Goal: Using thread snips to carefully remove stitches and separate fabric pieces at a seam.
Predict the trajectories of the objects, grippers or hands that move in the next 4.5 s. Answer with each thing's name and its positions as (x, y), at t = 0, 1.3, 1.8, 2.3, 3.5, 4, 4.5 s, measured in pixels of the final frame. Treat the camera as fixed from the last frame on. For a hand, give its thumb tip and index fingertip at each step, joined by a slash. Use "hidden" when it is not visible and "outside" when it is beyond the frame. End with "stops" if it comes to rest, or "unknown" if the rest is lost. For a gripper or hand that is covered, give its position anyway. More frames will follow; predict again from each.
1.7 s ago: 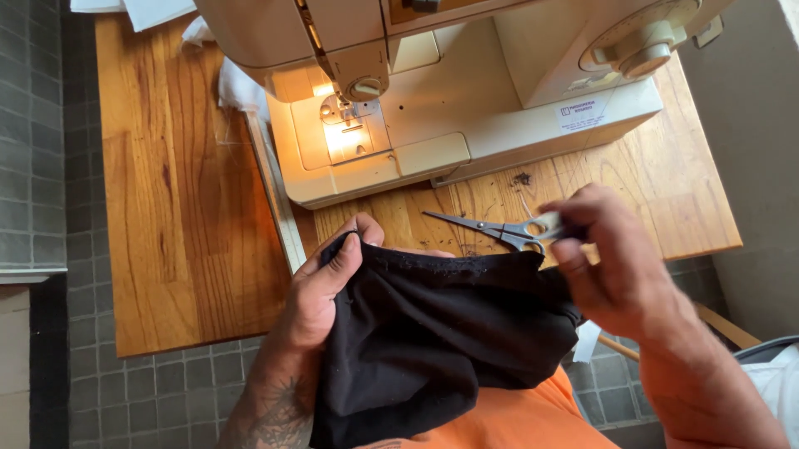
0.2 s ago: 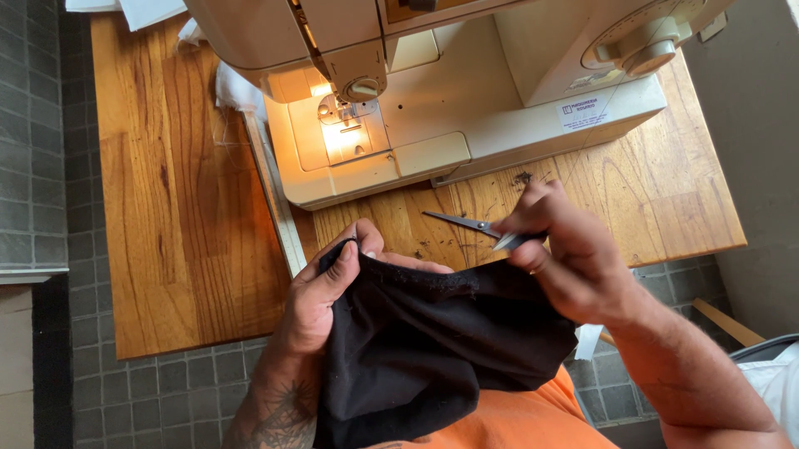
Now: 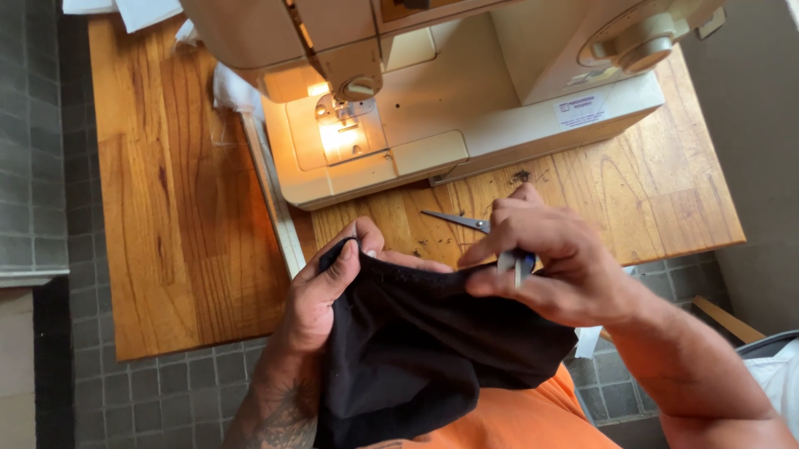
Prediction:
black fabric piece: (431, 347) (439, 332) (444, 329) (439, 324) (421, 342) (420, 351) (423, 344)
thread snips: (519, 263) (559, 340) (578, 300) (547, 250) (518, 252) (514, 249) (516, 242)
left hand: (355, 244)/(370, 262) (487, 254)/(478, 263) (480, 257)/(476, 265) (455, 250)/(465, 259) (451, 241)/(450, 261) (456, 237)/(449, 261) (456, 225)/(449, 250)
right hand: (484, 292)/(470, 257) (560, 296)/(527, 268) (509, 283)/(513, 243) (543, 274)/(534, 220) (512, 258)/(507, 225) (507, 257)/(499, 224) (517, 242)/(507, 216)

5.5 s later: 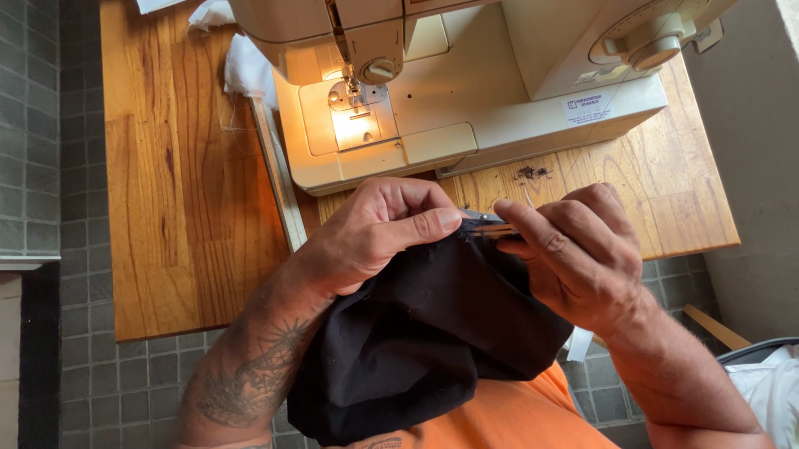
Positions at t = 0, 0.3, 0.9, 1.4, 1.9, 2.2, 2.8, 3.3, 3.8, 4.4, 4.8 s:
black fabric piece: (422, 324) (424, 323) (434, 316) (424, 316) (424, 314) (424, 315) (417, 318) (416, 320) (423, 317) (456, 313) (445, 327)
thread snips: (512, 231) (535, 248) (618, 172) (503, 236) (505, 236) (508, 234) (500, 237) (487, 233) (525, 284) (601, 242) (564, 253)
left hand: (459, 215)/(448, 241) (460, 214)/(453, 237) (452, 228)/(436, 239) (443, 222)/(438, 235) (453, 218)/(437, 234) (453, 216)/(434, 236) (456, 215)/(431, 240) (460, 212)/(432, 238) (463, 210)/(443, 235) (449, 222)/(444, 238) (447, 250)/(456, 264)
right hand: (517, 241)/(503, 202) (516, 269)/(520, 213) (587, 188)/(599, 149) (508, 243)/(505, 212) (508, 244)/(510, 217) (513, 246)/(514, 212) (509, 239)/(510, 214) (494, 241)/(497, 211) (475, 253)/(484, 241) (559, 245)/(564, 263) (525, 257)/(509, 275)

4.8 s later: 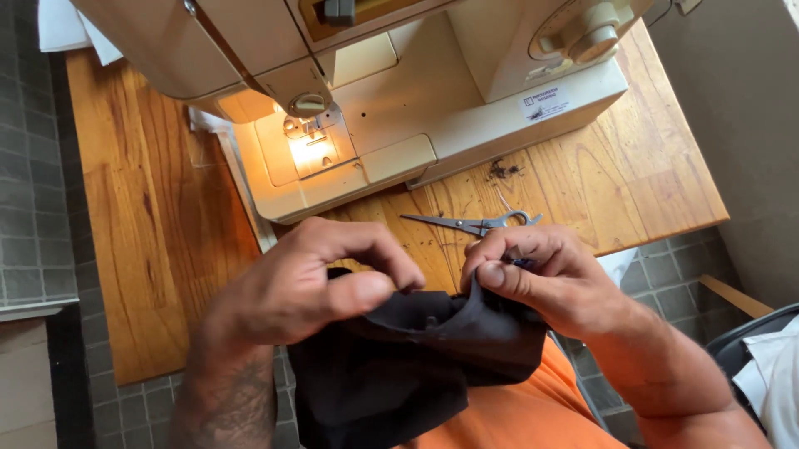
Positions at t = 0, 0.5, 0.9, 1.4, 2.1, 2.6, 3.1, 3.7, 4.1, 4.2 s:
black fabric piece: (406, 355) (453, 328) (452, 329) (449, 335) (437, 344) (432, 347) (407, 333) (410, 333) (404, 344) (401, 344)
thread snips: (524, 263) (573, 226) (531, 263) (528, 262) (515, 257) (505, 265) (545, 238) (554, 213) (481, 254) (476, 259)
left hand: (388, 284)/(413, 288) (468, 273)/(451, 275) (458, 275)/(433, 268) (460, 282)/(440, 267) (453, 300)/(460, 242) (447, 297)/(461, 225) (386, 236)/(383, 231) (419, 265)/(406, 255) (411, 291)/(403, 279) (408, 293)/(403, 280)
right hand: (484, 272)/(474, 289) (554, 235)/(527, 195) (539, 279)/(532, 234) (533, 274)/(519, 242) (525, 270)/(511, 233) (510, 270)/(500, 239) (502, 247)/(514, 259) (528, 245)/(532, 181) (496, 275)/(476, 223) (492, 278)/(468, 231)

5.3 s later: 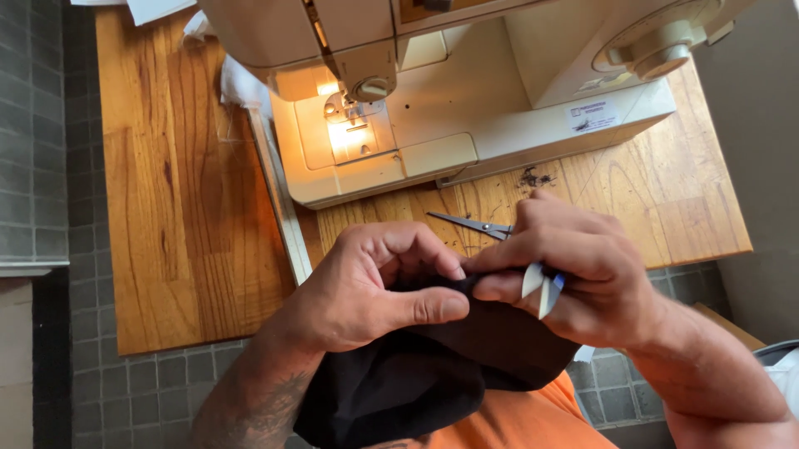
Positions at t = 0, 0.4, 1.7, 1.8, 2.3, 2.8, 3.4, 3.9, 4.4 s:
black fabric piece: (437, 353) (446, 345) (463, 349) (465, 351) (459, 345) (447, 330) (455, 328) (446, 338) (424, 335)
thread snips: (547, 283) (659, 146) (505, 244) (502, 248) (504, 232) (563, 213) (583, 218) (508, 256) (495, 251)
left hand: (460, 311)/(455, 282) (455, 300)/(448, 282) (451, 253)/(442, 261) (451, 253)/(442, 261) (440, 243)/(433, 252) (417, 266)/(409, 222) (393, 274)/(360, 275) (383, 264)/(361, 278) (376, 264)/(354, 272)
right hand: (486, 293)/(471, 264) (597, 150)/(594, 169) (513, 260)/(492, 232) (514, 262)/(485, 236) (517, 250)/(491, 219) (523, 233)/(528, 240) (584, 250)/(556, 187) (512, 274)/(519, 232) (501, 268)/(505, 229)

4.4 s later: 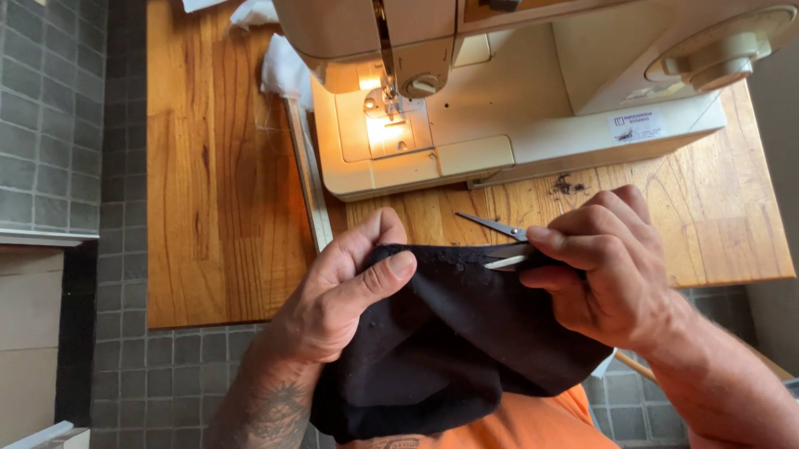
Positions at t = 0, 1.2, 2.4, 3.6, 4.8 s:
black fabric piece: (449, 334) (450, 332) (430, 331) (425, 336) (477, 329)
thread snips: (524, 256) (531, 253) (498, 250) (498, 261) (690, 225)
left hand: (405, 260)/(382, 267) (414, 255)/(389, 264) (414, 256)/(384, 273) (417, 260)/(387, 275) (386, 245)/(384, 218)
right hand: (529, 273)/(536, 234) (530, 263)/(555, 235) (505, 263)/(525, 239) (506, 268)/(523, 246) (638, 248)/(629, 241)

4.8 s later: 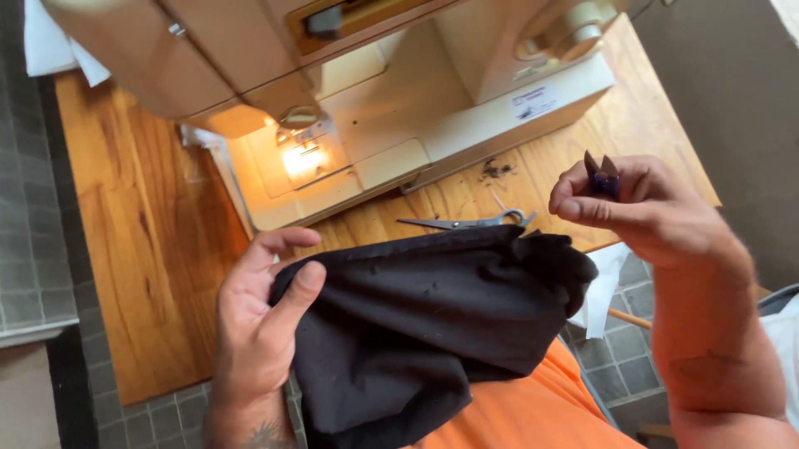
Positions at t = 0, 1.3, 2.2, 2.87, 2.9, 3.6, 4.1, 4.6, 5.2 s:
black fabric piece: (424, 327) (467, 306) (460, 294) (465, 295) (466, 295) (460, 298) (466, 313) (433, 343) (420, 345)
thread snips: (603, 180) (550, 280) (577, 208) (525, 212) (518, 209) (499, 208) (566, 217) (598, 322) (562, 303)
left hand: (316, 267)/(313, 241) (480, 218)/(480, 177) (473, 196)/(470, 193) (466, 184)/(451, 197) (466, 183)/(451, 196) (468, 183)/(454, 200) (456, 255)/(451, 200) (288, 349)/(315, 350) (296, 342)/(283, 341)
right hand: (563, 212)/(557, 206) (527, 240)/(509, 218) (540, 197)/(537, 212) (521, 232)/(532, 188) (514, 231)/(525, 188) (500, 217)/(506, 196) (526, 233)/(532, 223) (600, 282)/(592, 283) (557, 300)/(552, 257)

